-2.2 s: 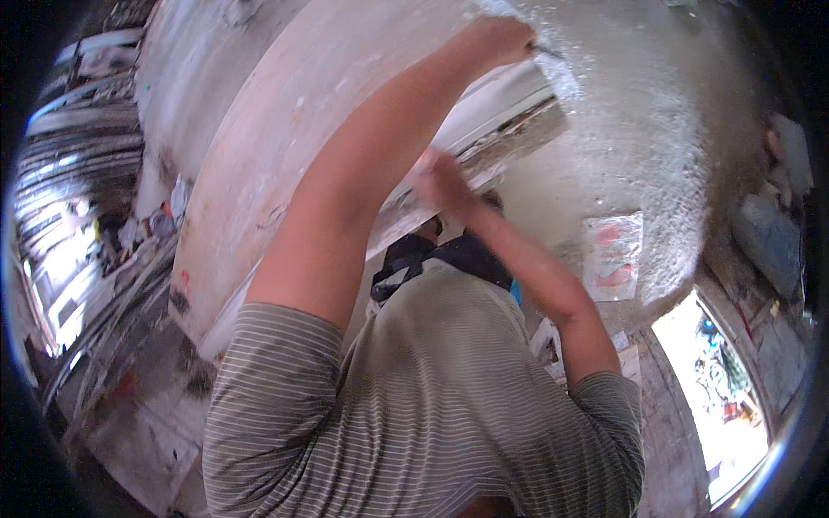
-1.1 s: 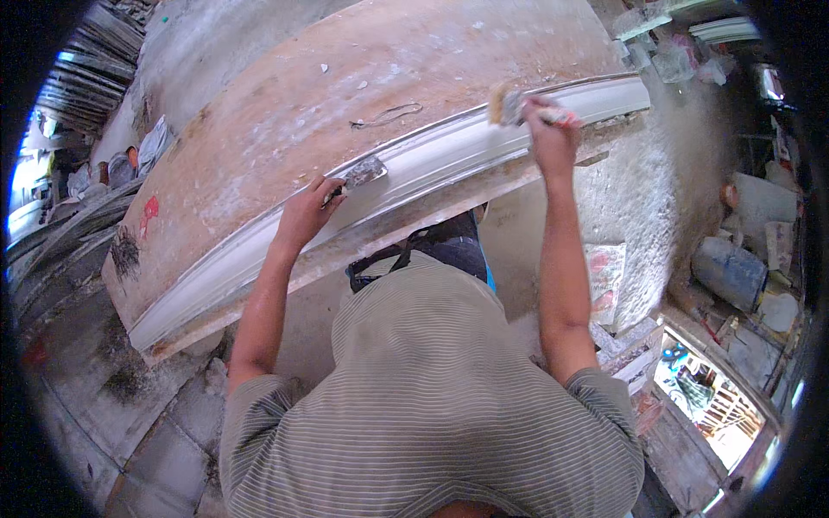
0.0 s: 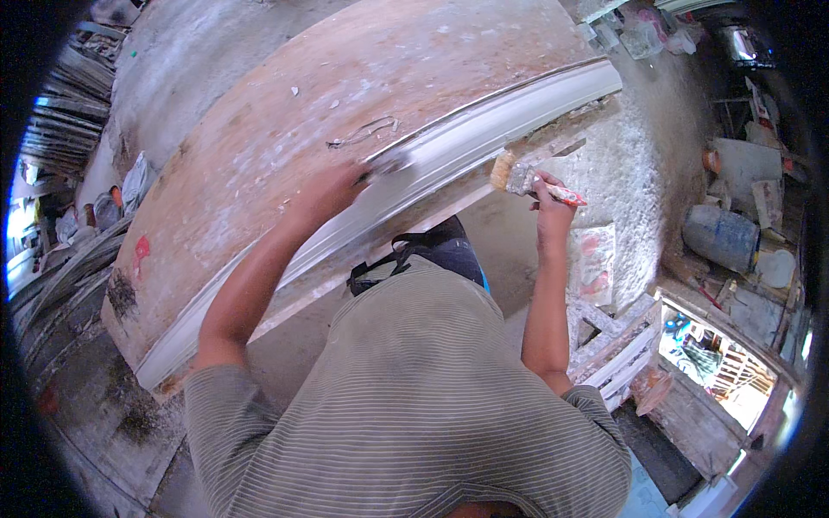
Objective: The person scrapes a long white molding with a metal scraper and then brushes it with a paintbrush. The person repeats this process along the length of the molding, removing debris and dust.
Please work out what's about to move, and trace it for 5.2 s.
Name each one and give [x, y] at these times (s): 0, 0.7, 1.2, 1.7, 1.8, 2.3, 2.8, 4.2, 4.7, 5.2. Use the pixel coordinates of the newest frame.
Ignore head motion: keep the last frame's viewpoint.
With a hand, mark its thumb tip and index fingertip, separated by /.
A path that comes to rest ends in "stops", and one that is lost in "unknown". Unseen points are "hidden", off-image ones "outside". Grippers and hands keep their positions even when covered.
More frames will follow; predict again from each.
metal scraper: [381, 168] [324, 206] [277, 283] [230, 288] [236, 280] [317, 197] [380, 154] [226, 287] [292, 227] [386, 161]
paintbrush with red and white handle: [528, 180] [405, 146] [522, 92] [281, 228] [350, 191] [457, 237] [499, 182] [353, 281] [370, 244] [454, 227]
left hand: [370, 182]/[369, 174] [319, 228]/[314, 212] [277, 307]/[268, 294] [229, 311]/[225, 298] [234, 296]/[233, 284] [305, 220]/[303, 208] [369, 179]/[365, 164] [220, 305]/[219, 293] [275, 243]/[279, 232] [362, 175]/[365, 169]
right hand: [537, 179]/[539, 174] [420, 146]/[415, 135] [512, 98]/[508, 88] [282, 223]/[283, 217] [348, 194]/[350, 186] [465, 242]/[471, 234] [506, 189]/[511, 184] [359, 284]/[362, 274] [377, 248]/[380, 239] [465, 230]/[468, 222]

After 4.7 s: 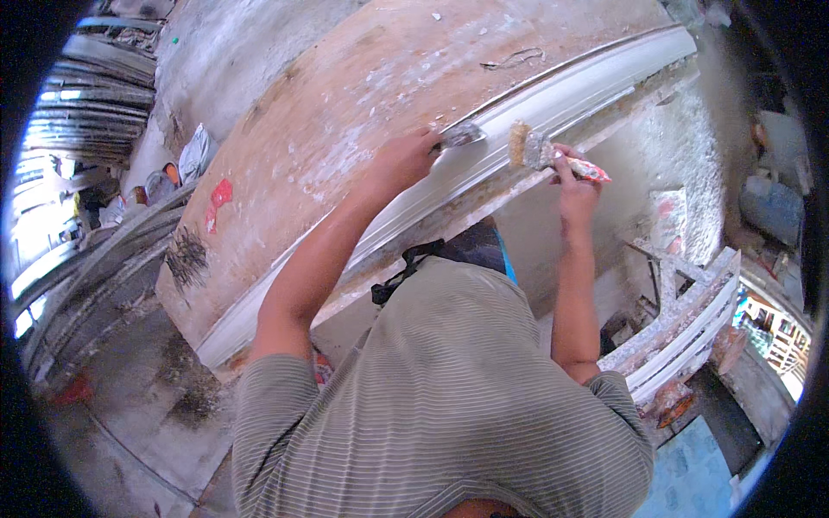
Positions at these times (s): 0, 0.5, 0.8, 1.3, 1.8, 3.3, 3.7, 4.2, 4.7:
metal scraper: [455, 137] [548, 82] [562, 77] [322, 244] [262, 285] [341, 203] [329, 212] [377, 179] [258, 293]
paintbrush with red and white handle: [549, 153] [612, 147] [630, 88] [486, 117] [397, 190] [487, 216] [548, 178] [510, 130] [387, 186]
left hand: [434, 155]/[435, 145] [528, 92]/[526, 89] [542, 90]/[539, 88] [316, 267]/[315, 251] [260, 304]/[261, 293] [333, 225]/[329, 213] [326, 230]/[321, 215] [368, 204]/[362, 193] [256, 313]/[253, 302]
right hand: [559, 156]/[558, 148] [624, 148]/[622, 144] [630, 91]/[630, 85] [484, 131]/[476, 117] [402, 187]/[402, 174] [498, 216]/[502, 204] [560, 182]/[562, 174] [511, 135]/[512, 124] [384, 197]/[380, 185]

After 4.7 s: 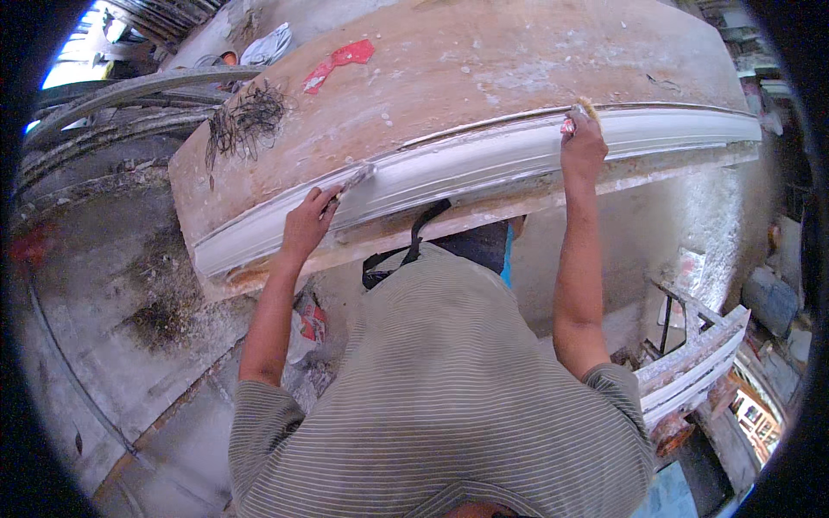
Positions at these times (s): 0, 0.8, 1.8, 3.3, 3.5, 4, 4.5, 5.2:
metal scraper: [352, 180] [395, 163] [493, 133] [343, 267] [347, 279] [286, 302] [215, 280] [196, 252]
paintbrush with red and white handle: [579, 117] [628, 194] [634, 194] [431, 145] [323, 178] [351, 177] [227, 227] [310, 287]
left hand: [337, 205]/[337, 189] [370, 178]/[381, 167] [465, 145]/[482, 134] [356, 286]/[343, 278] [348, 305]/[336, 295] [295, 322]/[286, 315] [220, 295]/[215, 288] [192, 264]/[194, 256]
right hand: [570, 126]/[572, 113] [639, 202]/[641, 196] [645, 201]/[645, 196] [420, 149]/[416, 142] [324, 167]/[325, 162] [345, 178]/[347, 171] [223, 222]/[228, 219] [313, 295]/[322, 285]

